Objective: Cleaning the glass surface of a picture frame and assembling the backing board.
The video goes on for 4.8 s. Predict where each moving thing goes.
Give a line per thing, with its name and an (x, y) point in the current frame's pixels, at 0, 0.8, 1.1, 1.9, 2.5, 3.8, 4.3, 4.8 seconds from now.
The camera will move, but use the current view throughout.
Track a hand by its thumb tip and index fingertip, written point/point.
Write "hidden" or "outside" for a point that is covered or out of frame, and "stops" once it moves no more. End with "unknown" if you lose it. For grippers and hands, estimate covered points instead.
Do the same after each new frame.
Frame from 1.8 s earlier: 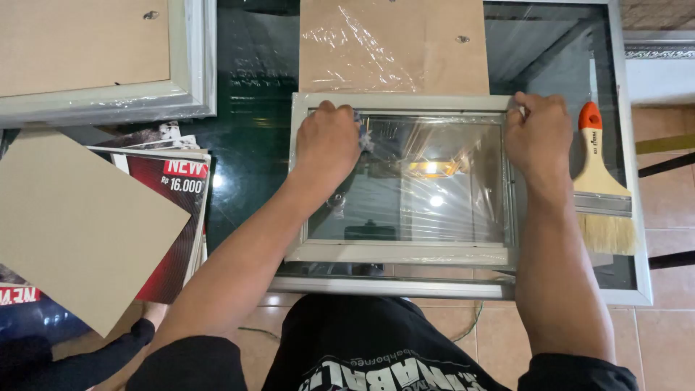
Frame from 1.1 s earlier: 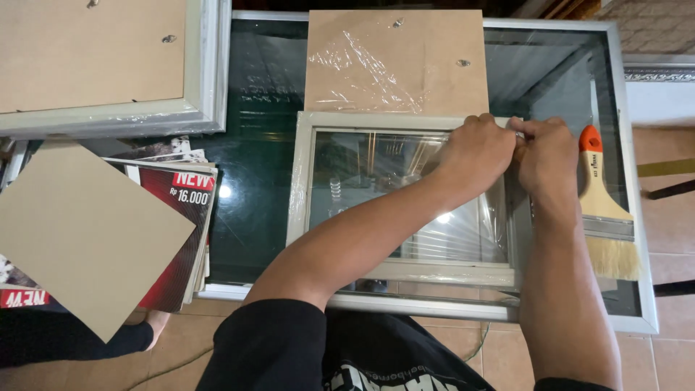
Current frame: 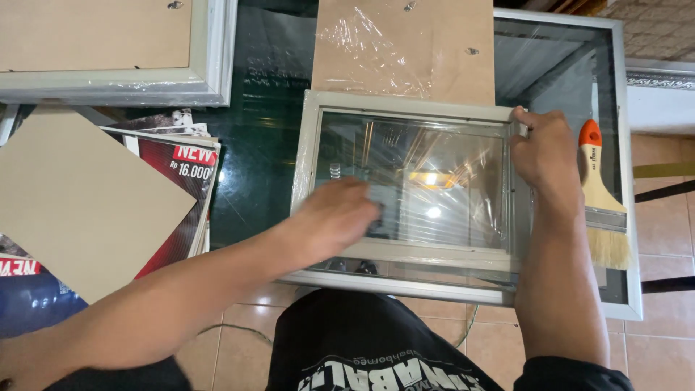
blue-grey cleaning cloth: (377, 214) (411, 186) (381, 162) (375, 151) hidden (491, 148) (336, 137) (470, 154)
left hand: (366, 221)/(369, 218) (401, 187)/(397, 175) (370, 163)/(361, 151) (355, 129)/(355, 135) (498, 182)/(490, 193) (324, 104)/(320, 94) stops
right hand: (522, 143)/(517, 116) (524, 142)/(519, 118) (525, 142)/(521, 119) (519, 143)/(514, 119) (522, 147)/(514, 121) (496, 163)/(503, 158) (345, 152)/(346, 123) (473, 161)/(474, 153)

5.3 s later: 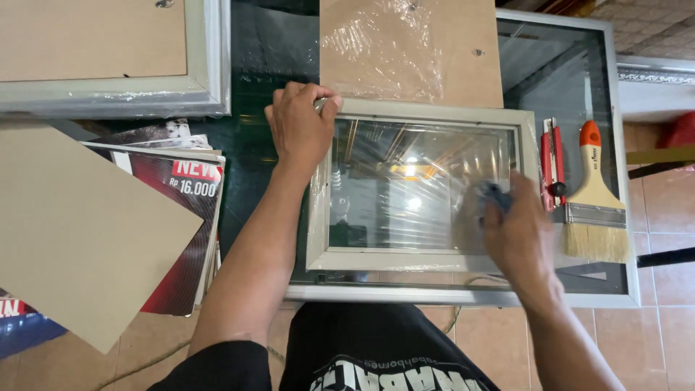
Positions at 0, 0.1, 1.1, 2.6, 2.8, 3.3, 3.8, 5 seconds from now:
blue-grey cleaning cloth: (493, 198) (503, 200) (341, 136) (335, 198) (408, 216) (351, 228) (377, 142) (350, 218)
right hand: (490, 209)/(512, 175) (493, 208)/(510, 184) (349, 134)/(338, 125) (346, 206)/(341, 202) (418, 230)/(412, 219) (360, 231)/(352, 231) (390, 141)/(383, 136) (368, 221)/(348, 213)

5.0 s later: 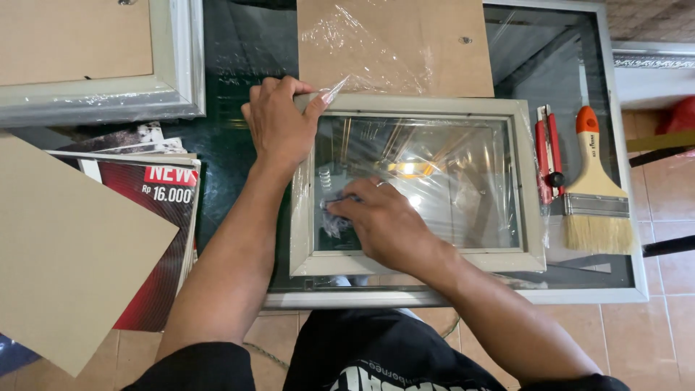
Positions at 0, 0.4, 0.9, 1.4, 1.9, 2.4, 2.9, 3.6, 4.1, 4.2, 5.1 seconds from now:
blue-grey cleaning cloth: (335, 215) (493, 163) (488, 131) (400, 141) (324, 143) (441, 132) (319, 153) (379, 153) (356, 182) (365, 174) (385, 140)
left hand: (322, 99)/(308, 95) (320, 97)/(309, 93) (320, 94)/(307, 92) (322, 97)/(309, 94) (323, 99)/(313, 95) (307, 90)/(306, 95) (309, 90)/(303, 93) stops
right hand: (354, 216)/(332, 210) (502, 176)/(499, 154) (497, 147)/(493, 126) (415, 141)/(406, 135) (339, 152)/(331, 142) (444, 140)/(442, 125) (329, 158)/(326, 153) (389, 160)/(374, 147) (369, 190)/(347, 185) (375, 177)/(356, 172) (400, 162)/(377, 144)

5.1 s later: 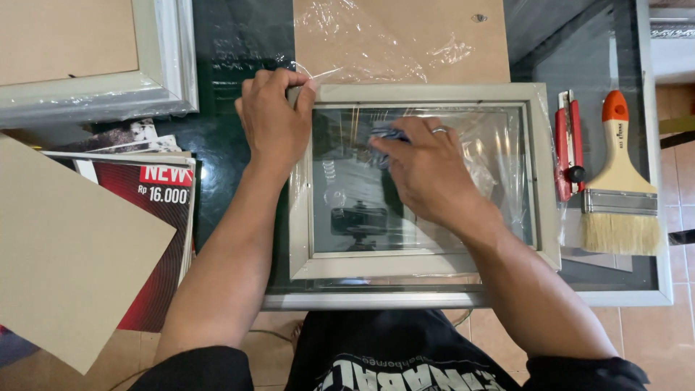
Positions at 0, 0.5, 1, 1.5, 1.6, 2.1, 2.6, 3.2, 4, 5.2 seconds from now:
blue-grey cleaning cloth: (386, 141) (495, 123) (403, 147) (418, 137) (464, 121) (321, 130) (486, 139) (506, 165) (477, 168) (318, 147)
right hand: (401, 166)/(377, 146) (501, 132)/(497, 113) (421, 152)/(402, 126) (428, 147)/(418, 129) (470, 129)/(466, 115) (331, 127)/(318, 119) (491, 149)/(495, 140) (514, 187)/(512, 160) (482, 187)/(479, 168) (334, 150)/(317, 154)

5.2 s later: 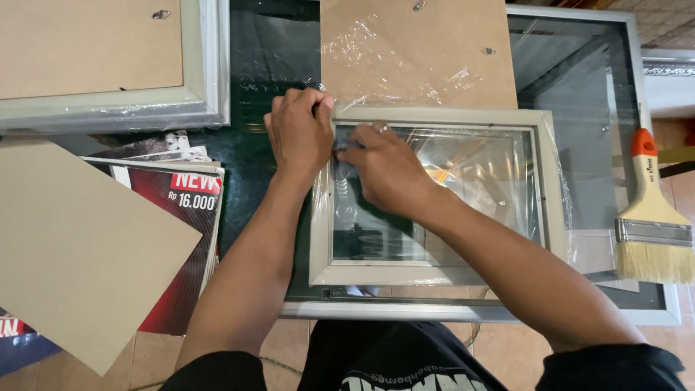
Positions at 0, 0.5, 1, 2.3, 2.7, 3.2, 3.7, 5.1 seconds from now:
blue-grey cleaning cloth: (345, 155) (345, 157) (499, 148) (463, 207) (402, 159) (350, 132) (510, 141) (428, 159)
left hand: (330, 104)/(328, 107) (328, 101)/(327, 108) (339, 108)/(330, 108) (338, 106)/(330, 104) (337, 106)/(330, 104) (340, 109)/(330, 107) (339, 105)/(332, 103) (409, 162)/(421, 162)
right hand: (360, 158)/(344, 162) (356, 157)/(341, 158) (520, 159)/(497, 145) (476, 214)/(460, 213) (388, 212)/(397, 161) (318, 202)/(340, 141) (468, 188)/(512, 145) (432, 147)/(419, 164)

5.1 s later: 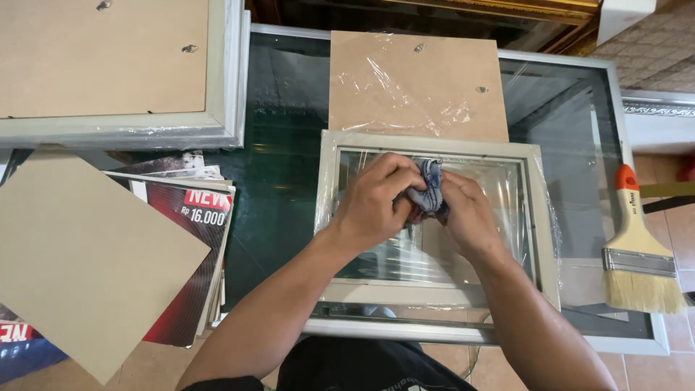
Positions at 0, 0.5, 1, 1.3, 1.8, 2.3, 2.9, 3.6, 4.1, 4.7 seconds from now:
blue-grey cleaning cloth: (428, 187) (426, 180) (424, 171) (427, 183) (422, 195) (517, 162) (365, 164) (351, 183) (445, 167) (462, 186)
left hand: (410, 190)/(421, 190) (419, 186)/(417, 162) (421, 184)/(412, 162) (420, 182)/(417, 166) (414, 182)/(402, 182) (334, 135)/(326, 133) (335, 135)/(327, 134) (340, 135)/(328, 134) (337, 134)/(330, 132) (335, 136)/(324, 134)
right hand: (431, 176)/(419, 191) (429, 187)/(426, 172) (432, 181)/(422, 171) (429, 193)/(429, 163) (425, 196)/(424, 171) (525, 159)/(527, 151) (371, 169)/(374, 156) (347, 198)/(352, 157) (440, 172)/(452, 170) (454, 198)/(468, 196)

